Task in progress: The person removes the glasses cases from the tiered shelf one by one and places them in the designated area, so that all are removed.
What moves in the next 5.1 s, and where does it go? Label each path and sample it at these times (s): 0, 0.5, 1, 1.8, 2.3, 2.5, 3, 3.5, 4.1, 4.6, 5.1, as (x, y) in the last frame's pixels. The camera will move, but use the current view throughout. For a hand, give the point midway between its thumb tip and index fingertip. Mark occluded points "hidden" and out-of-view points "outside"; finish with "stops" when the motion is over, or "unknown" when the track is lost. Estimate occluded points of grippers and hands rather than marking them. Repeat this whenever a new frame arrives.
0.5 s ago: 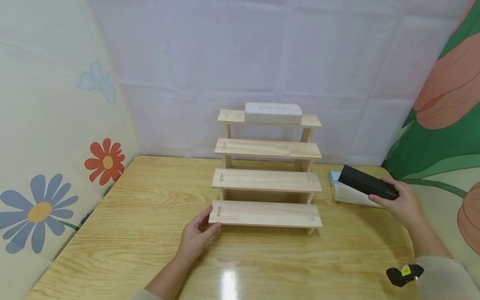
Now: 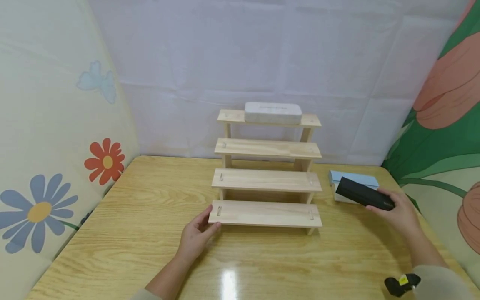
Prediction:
black glasses case: (365, 194) (362, 205) (363, 210) (361, 215) (361, 216) (362, 216) (368, 213) (366, 209) (366, 203) stops
right hand: (354, 197) (351, 206) (351, 211) (349, 217) (349, 218) (351, 218) (367, 212) (369, 211) (369, 203) (370, 200) (363, 181)

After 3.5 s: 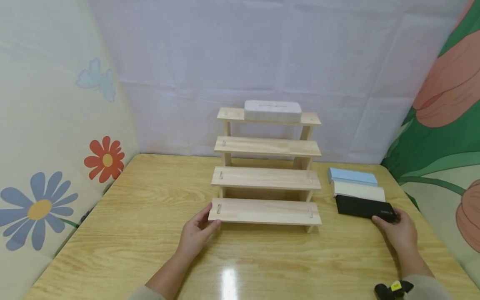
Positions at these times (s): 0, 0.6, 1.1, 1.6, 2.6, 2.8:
right hand: (368, 209) (368, 202) (369, 198) (363, 180) (337, 135) (330, 127)

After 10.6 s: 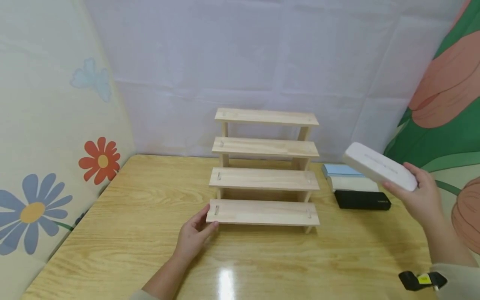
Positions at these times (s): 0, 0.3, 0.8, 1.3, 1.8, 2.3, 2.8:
white rounded glasses case: (380, 167) (379, 179) (378, 197) (377, 213) (376, 221) (374, 227) (372, 228)
right hand: (376, 171) (376, 181) (375, 201) (374, 215) (373, 221) (370, 228) (368, 228)

